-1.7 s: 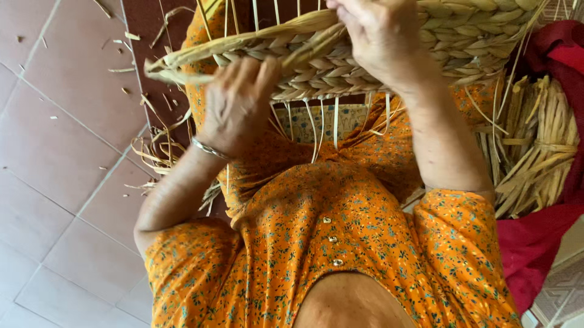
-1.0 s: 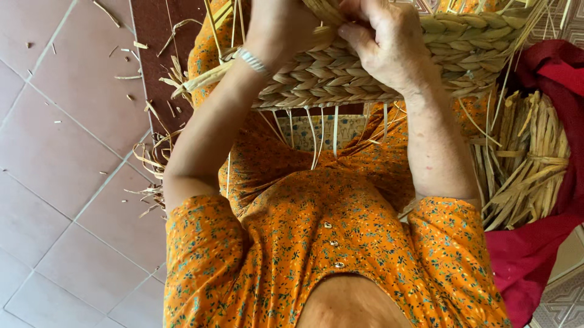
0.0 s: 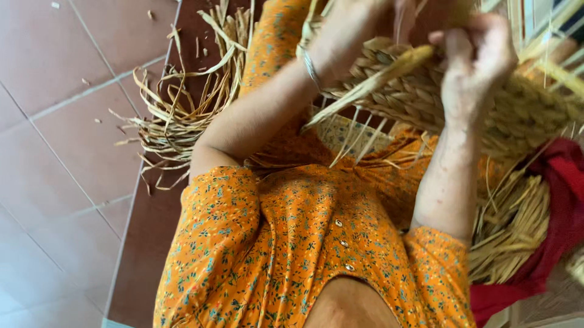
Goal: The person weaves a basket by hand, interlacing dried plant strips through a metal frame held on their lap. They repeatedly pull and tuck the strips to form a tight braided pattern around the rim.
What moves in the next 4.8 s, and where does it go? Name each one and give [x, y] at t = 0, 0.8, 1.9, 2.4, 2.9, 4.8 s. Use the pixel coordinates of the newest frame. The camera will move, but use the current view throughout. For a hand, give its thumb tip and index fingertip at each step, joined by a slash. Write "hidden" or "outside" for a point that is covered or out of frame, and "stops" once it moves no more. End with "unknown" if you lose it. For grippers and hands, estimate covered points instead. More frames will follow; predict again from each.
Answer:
woven basket on metal frame: [438, 91] [456, 81] [448, 102] [454, 99] [451, 92] [447, 101]
thick dried plant strips: [374, 82] [368, 80] [348, 26] [288, 46] [285, 50] [309, 9]
left hand: outside/[410, 13] [368, 21]/[380, 7] [430, 57]/[442, 24] unknown
right hand: [460, 28]/[462, 15] [429, 21]/[427, 24] [467, 64]/[472, 61] [455, 53]/[451, 54] [440, 40]/[436, 33] [432, 42]/[427, 40]

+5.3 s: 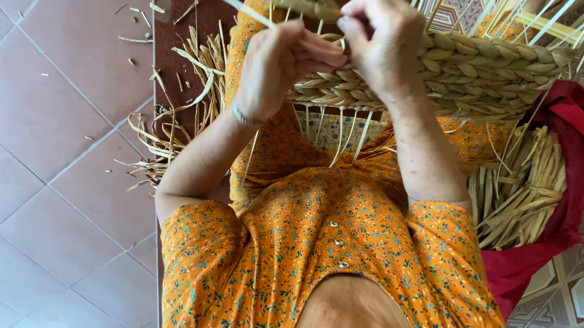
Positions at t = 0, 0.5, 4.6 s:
thick dried plant strips: [306, 9] [306, 63] [292, 47]
left hand: [294, 13]/[319, 34] [295, 41]/[288, 37] [273, 24]/[266, 23]
right hand: [347, 11]/[346, 16] [343, 13]/[342, 22] [322, 18]/[322, 31]

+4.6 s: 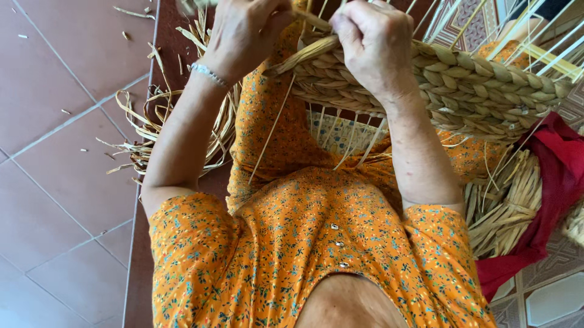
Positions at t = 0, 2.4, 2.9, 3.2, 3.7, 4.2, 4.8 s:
woven basket on metal frame: [424, 84] hidden [421, 88] [425, 88] [436, 78] [445, 82] [444, 81]
thick dried plant strips: [306, 41] hidden [300, 48] [310, 43] [219, 28] [246, 14] [227, 47]
left hand: [287, 16]/[280, 14] [359, 28]/[379, 1] unknown

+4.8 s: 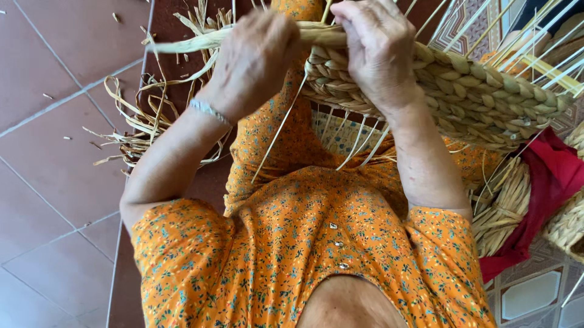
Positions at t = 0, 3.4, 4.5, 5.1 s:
woven basket on metal frame: [433, 89] [460, 77] stops
thick dried plant strips: [214, 40] [229, 21] stops
thin pale cane strip: hidden [262, 60] [375, 40] [438, 160]
left hand: [300, 41]/[289, 40] [220, 32]/[232, 27] [362, 50]/[360, 39] [483, 100]/[493, 89]
right hand: [344, 11]/[340, 1] [301, 78]/[301, 64] [381, 48]/[378, 43] [414, 137]/[434, 119]

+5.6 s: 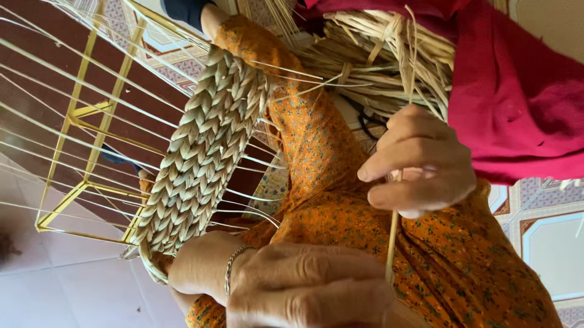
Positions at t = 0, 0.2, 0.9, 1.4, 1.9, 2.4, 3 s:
thin pale cane strip: [394, 228] [411, 234] [439, 238] [419, 238] [397, 229] [446, 254] hidden
left hand: [364, 320]/[383, 303] [347, 313]/[379, 301] [361, 316]/[392, 311] [350, 314]/[386, 305] [349, 316]/[387, 317] outside [265, 309]/[283, 301]
right hand: [394, 203]/[373, 194] [394, 209]/[388, 209] [417, 209]/[415, 210] [397, 215]/[395, 211] [371, 207]/[371, 210] [384, 219]/[393, 237] [400, 210]/[401, 223]

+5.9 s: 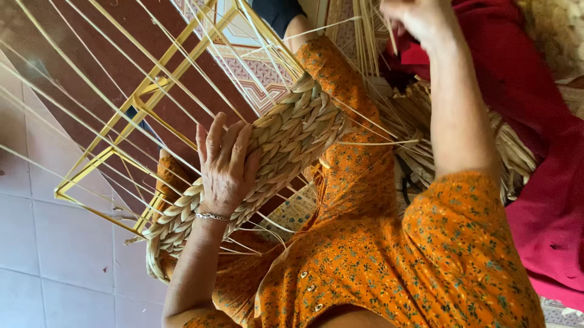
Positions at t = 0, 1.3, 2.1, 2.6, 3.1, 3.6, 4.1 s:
woven basket on metal frame: [246, 159] [233, 160] stops
thin pale cane strip: hidden [206, 250] [162, 233] [166, 213] [192, 204] [205, 198] [204, 196]
left hand: [257, 149]/[249, 123] [153, 216]/[156, 211] unknown

